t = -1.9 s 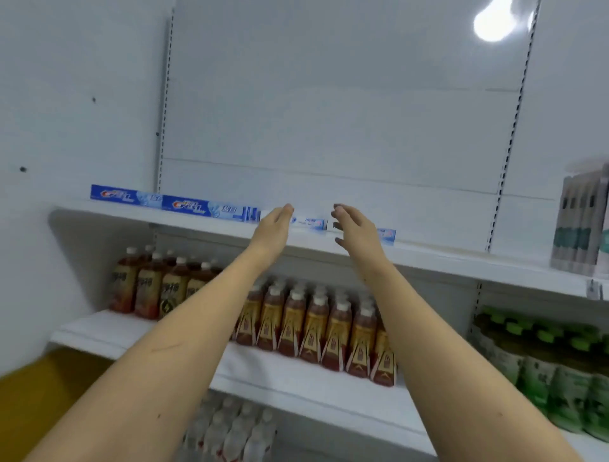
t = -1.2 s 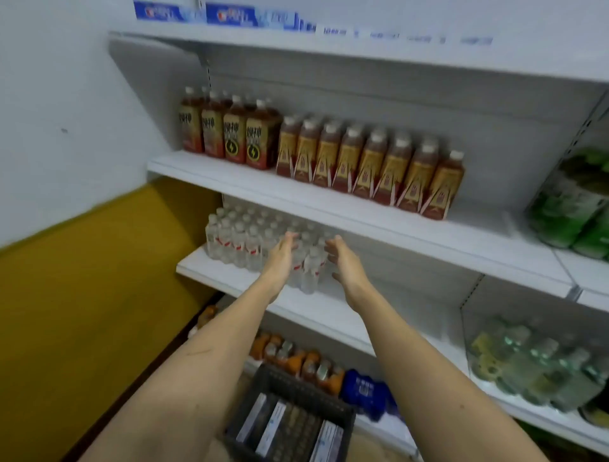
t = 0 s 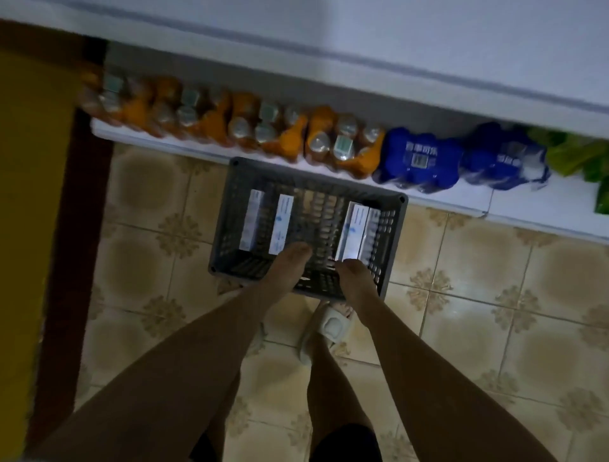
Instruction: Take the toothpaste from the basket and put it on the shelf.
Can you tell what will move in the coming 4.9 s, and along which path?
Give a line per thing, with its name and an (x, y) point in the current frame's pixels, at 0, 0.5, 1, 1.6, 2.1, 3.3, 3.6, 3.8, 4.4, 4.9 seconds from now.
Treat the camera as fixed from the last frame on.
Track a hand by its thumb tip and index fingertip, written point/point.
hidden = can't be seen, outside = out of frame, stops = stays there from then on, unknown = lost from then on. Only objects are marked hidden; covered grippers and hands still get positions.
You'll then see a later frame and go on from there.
white and blue toothpaste box: (282, 224) (282, 224) (282, 221) (292, 231) (300, 204) hidden hidden hidden hidden hidden
white and blue toothpaste box: (354, 231) (354, 231) (351, 227) (325, 238) (330, 239) hidden hidden hidden hidden hidden
left hand: (305, 248)/(306, 246) (303, 237)/(300, 228) (293, 237)/(272, 221) (292, 248)/(294, 231) (309, 217)/(306, 209) unknown
right hand: (341, 264)/(336, 274) (344, 248)/(354, 238) (345, 234)/(357, 232) (324, 239)/(320, 232) (309, 227)/(315, 220) unknown

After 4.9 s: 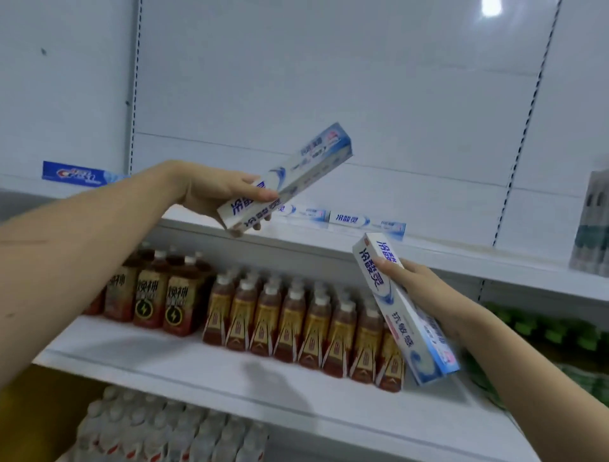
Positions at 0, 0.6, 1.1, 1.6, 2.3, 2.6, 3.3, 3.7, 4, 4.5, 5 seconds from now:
white and blue toothpaste box: (285, 179) (305, 186) (308, 210) (304, 211) (312, 212) (312, 212) hidden hidden hidden hidden hidden
white and blue toothpaste box: (404, 309) (428, 196) (399, 221) (374, 226) (356, 219) (356, 219) hidden hidden hidden hidden hidden
left hand: (277, 205)/(272, 208) (299, 201)/(296, 187) (299, 218)/(297, 204) (301, 215)/(296, 200) (300, 201)/(304, 185) (302, 198)/(304, 190) (254, 454)/(256, 438) outside outside outside outside
right hand: (376, 258)/(372, 273) (392, 157)/(399, 183) (372, 207)/(379, 200) (353, 219)/(352, 206) (358, 207)/(361, 198) (339, 201)/(335, 201) (311, 448)/(295, 447) outside outside outside outside

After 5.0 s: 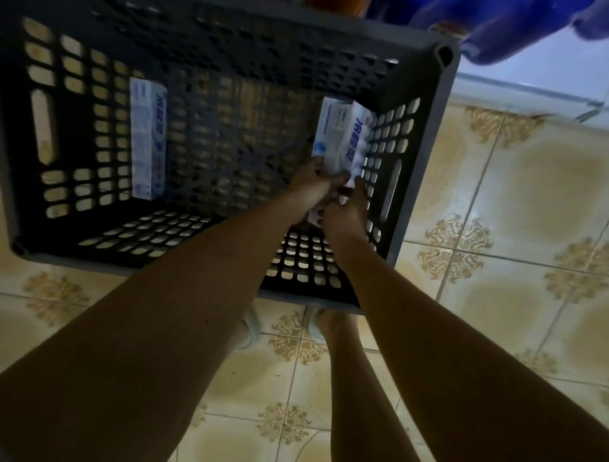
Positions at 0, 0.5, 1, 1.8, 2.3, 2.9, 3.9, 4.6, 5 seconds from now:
white and blue toothpaste box: (343, 152) (289, 174) (278, 185) (253, 183) (233, 197) (192, 167) hidden hidden hidden
white and blue toothpaste box: hidden (318, 138) (318, 138) (318, 138) (319, 140) (298, 173) hidden hidden hidden
left hand: (349, 175)/(337, 165) (294, 184)/(295, 170) (278, 178)/(267, 117) (241, 166)/(234, 165) (218, 191)/(210, 189) (161, 171)/(148, 167) unknown
right hand: (330, 196)/(339, 176) (325, 185)/(330, 171) (274, 150)/(271, 114) (239, 194)/(250, 169) (303, 159)/(338, 144) (305, 163)/(303, 149) unknown

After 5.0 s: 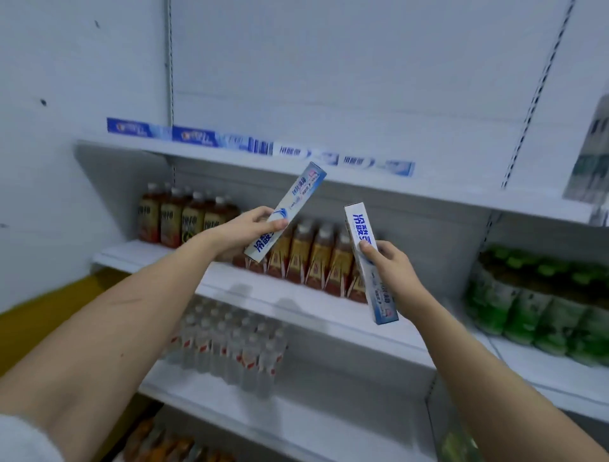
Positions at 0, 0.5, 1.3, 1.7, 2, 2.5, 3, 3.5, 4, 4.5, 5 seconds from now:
white and blue toothpaste box: (285, 211) (310, 104) (315, 160) (317, 160) (311, 157) stops
white and blue toothpaste box: (371, 263) (406, 137) (374, 164) (366, 161) (376, 163) stops
left hand: (288, 222)/(285, 220) (309, 112)/(303, 106) (306, 158)/(310, 146) (313, 153)/(309, 143) (322, 135)/(318, 133) (303, 173)/(305, 167) (254, 323)/(262, 325) outside outside outside outside
right hand: (363, 241)/(359, 246) (394, 118)/(392, 125) (365, 161)/(373, 155) (362, 154)/(365, 148) (361, 140)/(366, 138) (330, 194)/(332, 179) (272, 347)/(276, 338) outside outside outside outside

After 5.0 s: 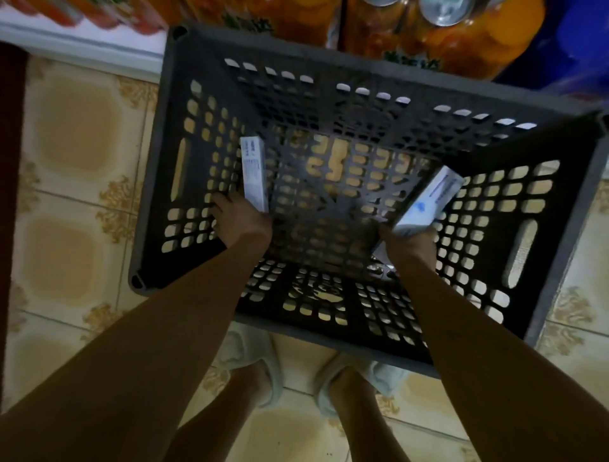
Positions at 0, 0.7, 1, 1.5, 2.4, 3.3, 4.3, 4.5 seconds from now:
white and blue toothpaste box: (254, 181) (321, 213) (316, 190) hidden hidden hidden hidden hidden
white and blue toothpaste box: (419, 214) (398, 232) (409, 200) hidden hidden hidden hidden hidden
left hand: (264, 215)/(232, 199) (319, 252)/(328, 218) (303, 250)/(353, 208) unknown
right hand: (382, 226)/(419, 228) (381, 257)/(387, 233) (358, 213)/(374, 197) unknown

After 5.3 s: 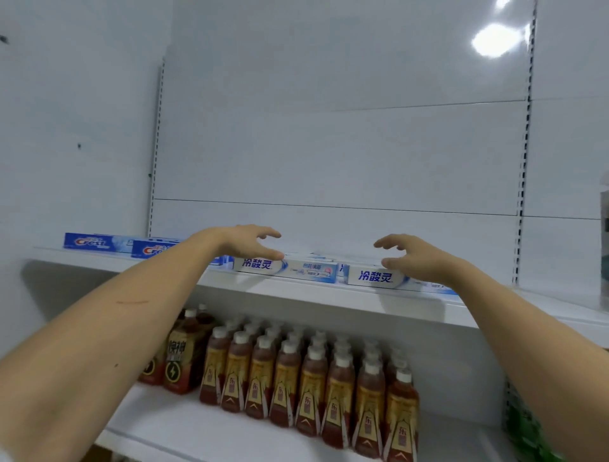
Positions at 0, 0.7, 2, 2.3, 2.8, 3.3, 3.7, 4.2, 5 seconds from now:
blue Crest toothpaste box: (98, 243) (98, 243) (98, 243) (119, 244) (142, 242) (159, 247) stops
left hand: (285, 254)/(280, 235) outside (77, 243)/(99, 221) (99, 244)/(121, 234) (131, 243)/(138, 242) (160, 224)/(157, 238) (156, 223)/(154, 239) (156, 222)/(154, 238) (153, 191)/(163, 198)
right hand: (384, 261)/(373, 245) (96, 206)/(125, 219) (135, 216)/(152, 212) (139, 253)/(163, 243) (159, 251)/(181, 245) (177, 225)/(194, 228) (186, 226)/(200, 236) (193, 227)/(202, 234) (159, 186)/(165, 179)

